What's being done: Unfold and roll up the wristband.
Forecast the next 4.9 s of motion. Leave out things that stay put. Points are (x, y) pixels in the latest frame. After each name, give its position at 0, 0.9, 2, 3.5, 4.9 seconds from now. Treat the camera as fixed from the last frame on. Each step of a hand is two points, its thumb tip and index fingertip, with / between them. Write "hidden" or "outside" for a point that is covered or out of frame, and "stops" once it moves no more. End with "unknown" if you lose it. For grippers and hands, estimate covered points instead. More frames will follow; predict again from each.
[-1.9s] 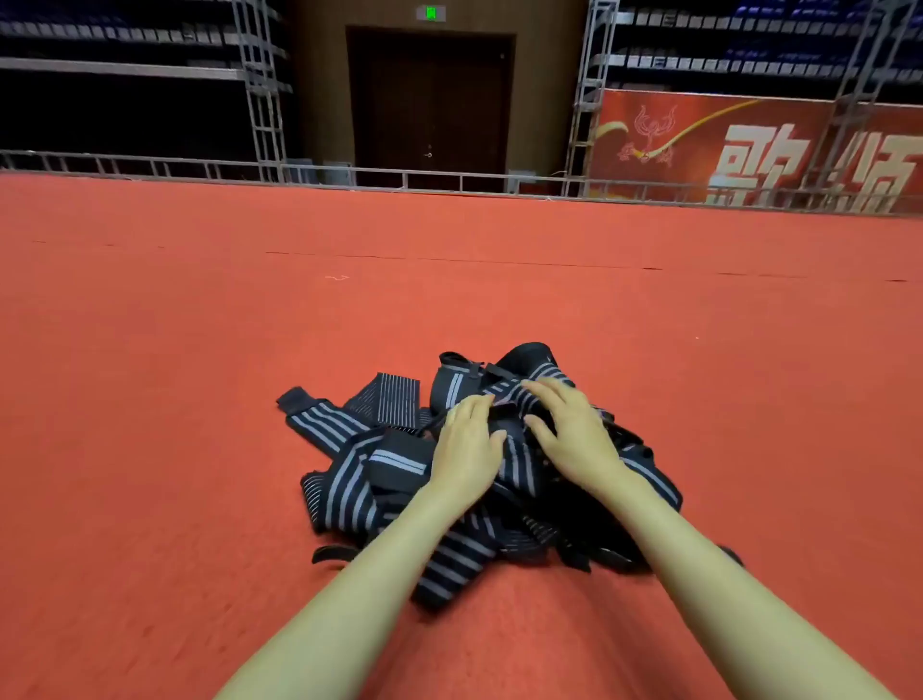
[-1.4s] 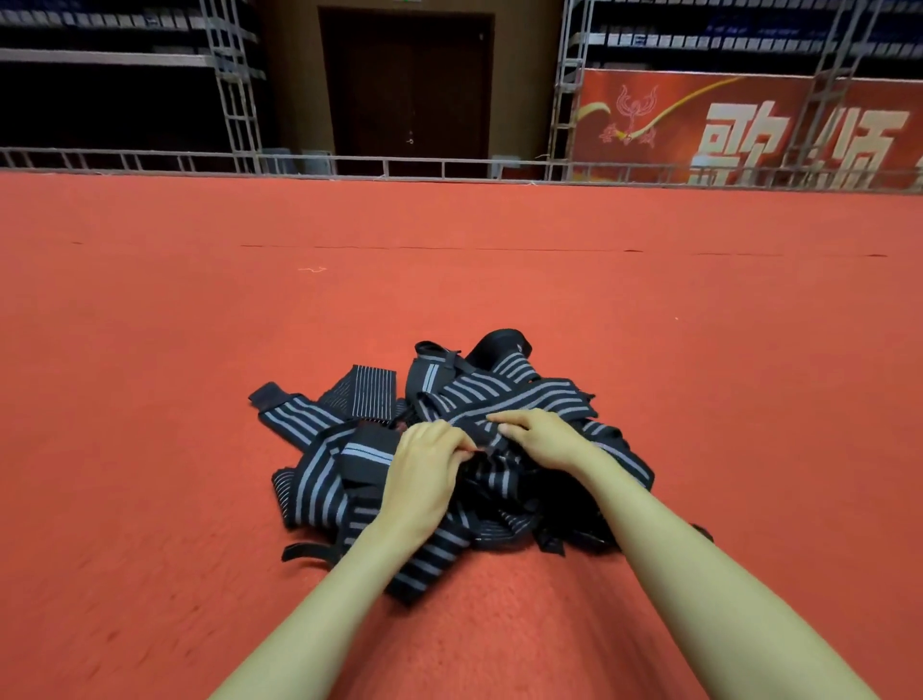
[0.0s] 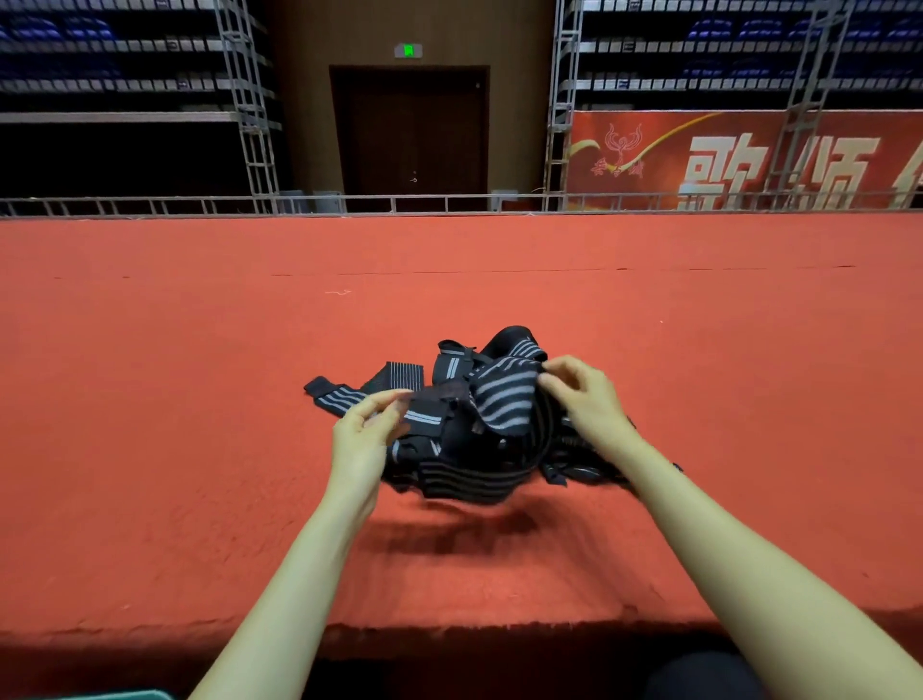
black wristband with grey stripes: (476, 455) (499, 507) (567, 479) (520, 420) (514, 478)
left hand: (404, 400)/(414, 393) (501, 473)/(496, 444) (414, 420)/(405, 405) (521, 458)/(506, 472) (501, 482)/(473, 467)
right hand: (538, 379)/(535, 375) (532, 501)/(529, 492) (593, 444)/(587, 441) (549, 398)/(551, 417) (508, 440)/(511, 444)

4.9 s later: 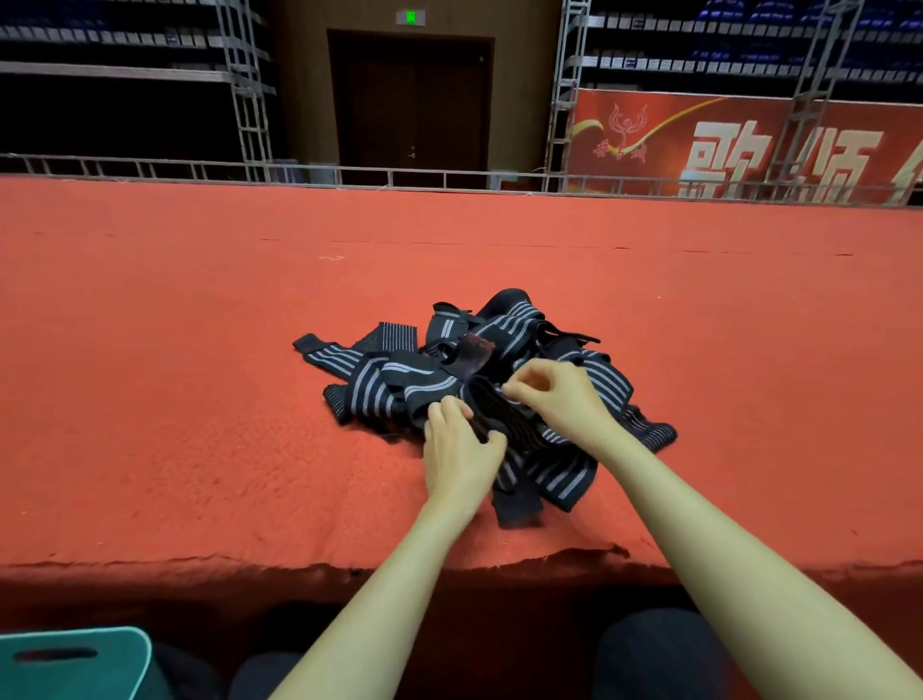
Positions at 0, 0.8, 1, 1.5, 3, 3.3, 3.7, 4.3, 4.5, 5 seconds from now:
black wristband with grey stripes: (508, 426) (529, 432) (519, 415) (516, 459) (518, 498) stops
black wristband with grey stripes: hidden hidden hidden hidden (504, 338) (504, 338) (481, 347) (504, 309) (520, 310) (522, 377)
left hand: (494, 430)/(466, 415) (504, 462)/(496, 459) (446, 402)/(441, 398) (340, 431)/(343, 423) (465, 472)/(452, 449) (458, 381)/(452, 364) (486, 374)/(466, 357) (524, 334)/(495, 325) (517, 328)/(496, 302) (484, 381)/(483, 378)
right hand: (503, 387)/(506, 392) (585, 464)/(587, 454) (598, 432)/(595, 425) (656, 420)/(641, 423) (554, 469)/(548, 452) (513, 389)/(506, 367) (486, 341)/(473, 325) (512, 306)/(514, 307) (534, 313)/(540, 309) (555, 388)/(563, 359)

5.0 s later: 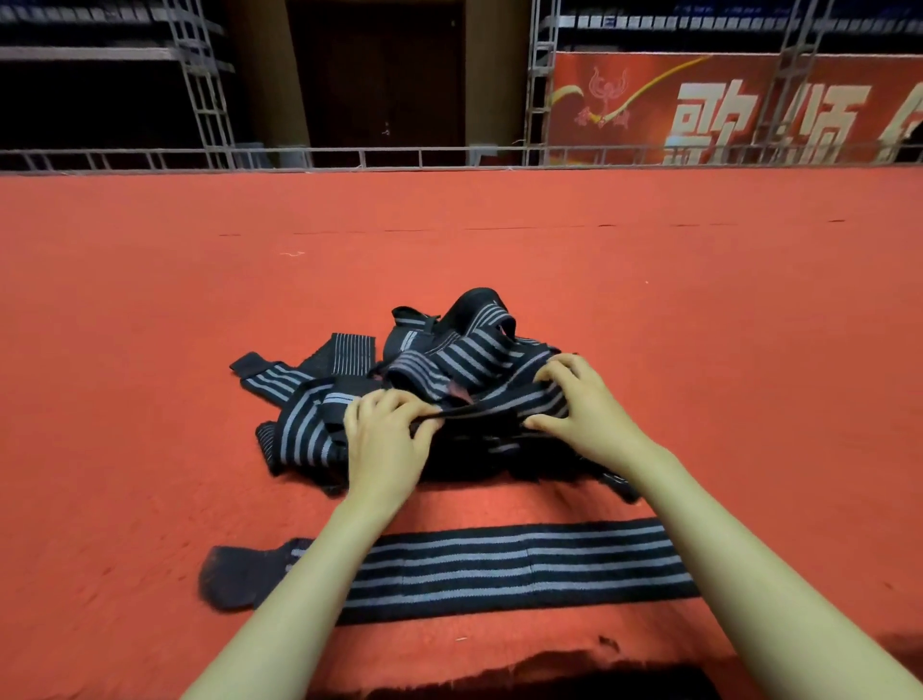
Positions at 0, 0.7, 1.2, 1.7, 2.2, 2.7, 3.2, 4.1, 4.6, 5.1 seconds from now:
black wristband with grey stripes: (483, 411) (468, 457) (460, 427) (449, 429) (415, 443) (391, 471) (445, 474) (410, 502) (397, 472) (431, 467)
left hand: (438, 417)/(437, 414) (380, 455)/(425, 433) (425, 373)/(389, 352) (406, 367)/(397, 376) (340, 388)/(322, 369) (317, 413)/(296, 371) (454, 478)/(438, 474) (371, 446)/(365, 424) (325, 433)/(308, 443) (248, 435)/(228, 411)
right hand: (524, 422)/(532, 385) (509, 436)/(494, 430) (495, 410)/(474, 355) (502, 417)/(493, 376) (502, 409)/(493, 361) (481, 462)/(471, 454) (455, 411)/(459, 410) (434, 506)/(433, 484) (444, 457)/(462, 447) (532, 426)/(519, 416)

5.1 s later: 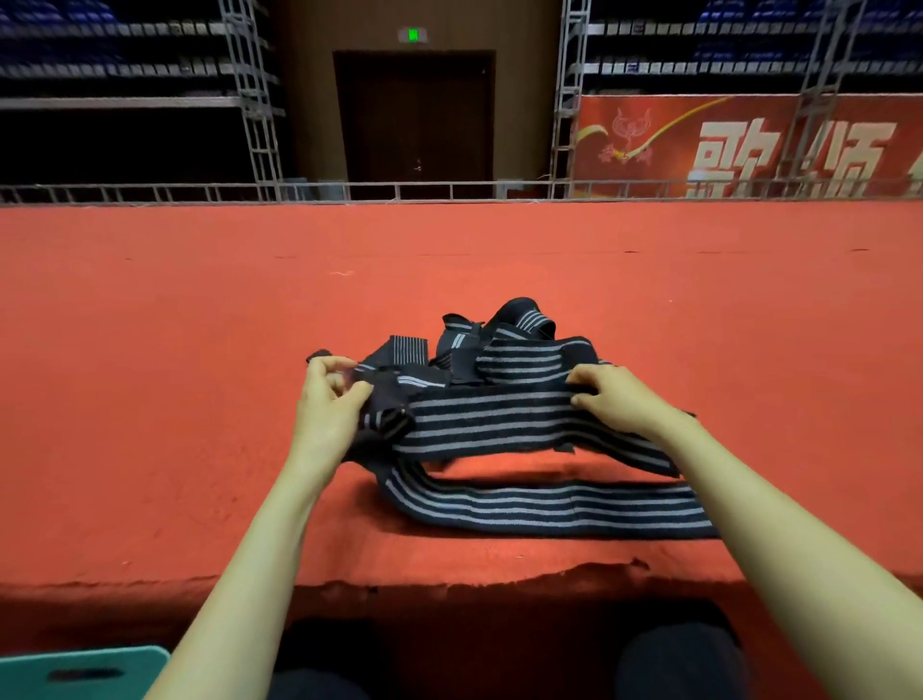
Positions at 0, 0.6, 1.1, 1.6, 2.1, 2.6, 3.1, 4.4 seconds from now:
black wristband with grey stripes: (548, 509) (521, 513) (508, 513) (535, 528) stops
black wristband with grey stripes: (498, 419) (548, 452) (539, 455) (503, 458) (515, 455) (531, 453) (520, 425) (523, 480)
left hand: (366, 383)/(353, 364) (359, 414)/(365, 416) (389, 425)/(391, 443) (365, 450)/(350, 437) (404, 427)/(406, 428) (434, 402)/(442, 396) (369, 423)/(366, 422) (332, 426)/(331, 426)
right hand: (575, 398)/(563, 391) (423, 456)/(418, 416) (433, 399)/(431, 407) (448, 377)/(443, 385) (533, 439)/(538, 424) (577, 431)/(581, 414) (666, 401)/(651, 395) (568, 532)/(567, 482)

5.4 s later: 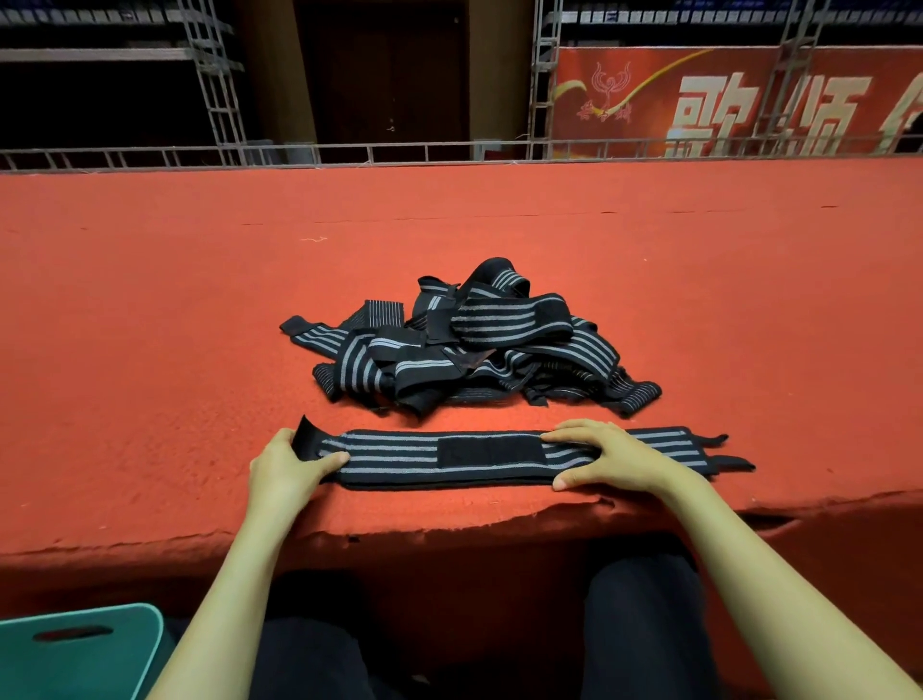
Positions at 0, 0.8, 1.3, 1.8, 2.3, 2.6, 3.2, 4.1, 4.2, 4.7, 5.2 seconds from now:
black wristband with grey stripes: (512, 481) (512, 481) (512, 481) (512, 476) (503, 477) (506, 477) (517, 474) (546, 472) (546, 474) (563, 469) (564, 464)
black wristband with grey stripes: (512, 452) (514, 450) (514, 450) (516, 450) (512, 452) (515, 451) (520, 450) (542, 449) (542, 448) (558, 447) (560, 445)
left hand: (344, 452)/(314, 449) (332, 449)/(310, 449) (297, 460)/(302, 418) (331, 425)/(316, 432) (310, 452)/(290, 435) (313, 445)/(287, 471) (349, 439)/(337, 419) (356, 438)/(353, 422) (373, 442)/(374, 423) (386, 460)/(394, 446) (407, 452)/(381, 432)
right hand: (552, 485)/(539, 437) (351, 485)/(352, 442) (357, 480)/(359, 451) (357, 481)/(358, 452) (357, 478)/(351, 439) (359, 480)/(352, 443) (364, 483)/(360, 445) (435, 482)/(428, 445) (435, 483)/(427, 445) (460, 482)/(452, 440) (460, 484)/(454, 443)

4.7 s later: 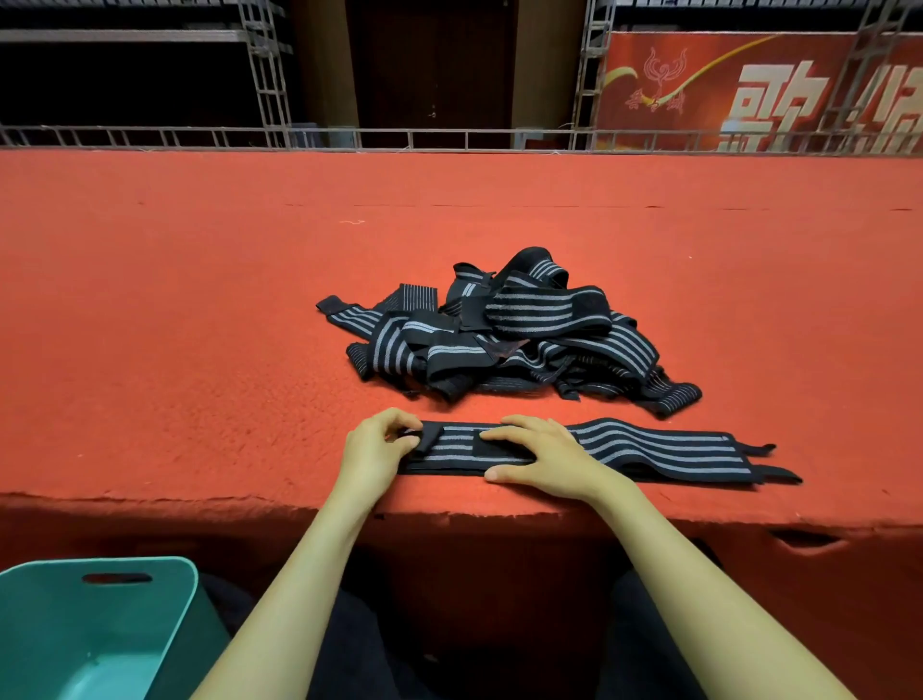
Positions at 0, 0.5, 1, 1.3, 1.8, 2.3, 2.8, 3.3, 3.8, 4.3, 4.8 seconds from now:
black wristband with grey stripes: (597, 465) (599, 460) (539, 460) (529, 460) (501, 468) (490, 477) (498, 475) (503, 470) (447, 453) (489, 449) (513, 460)
black wristband with grey stripes: (588, 443) (591, 442) (534, 445) (524, 444) (489, 454) (481, 464) (493, 462) (499, 456) (439, 439) (485, 435) (511, 447)
left hand: (413, 443)/(422, 430) (434, 436)/(410, 415) (490, 442)/(497, 423) (488, 444)/(461, 420) (462, 446)/(444, 411) (463, 466)/(455, 437) (481, 462)/(487, 445) (505, 462)/(476, 433) (447, 452)/(421, 420) (512, 441)/(500, 412) (515, 454)/(484, 422)
right hand: (486, 470)/(480, 428) (486, 472)/(481, 432) (519, 467)/(519, 423) (518, 472)/(518, 424) (489, 489)/(486, 438) (478, 497)/(487, 438) (513, 501)/(519, 441) (513, 506)/(528, 430) (434, 495)/(447, 417) (513, 497)/(517, 428) (527, 492)/(530, 413)

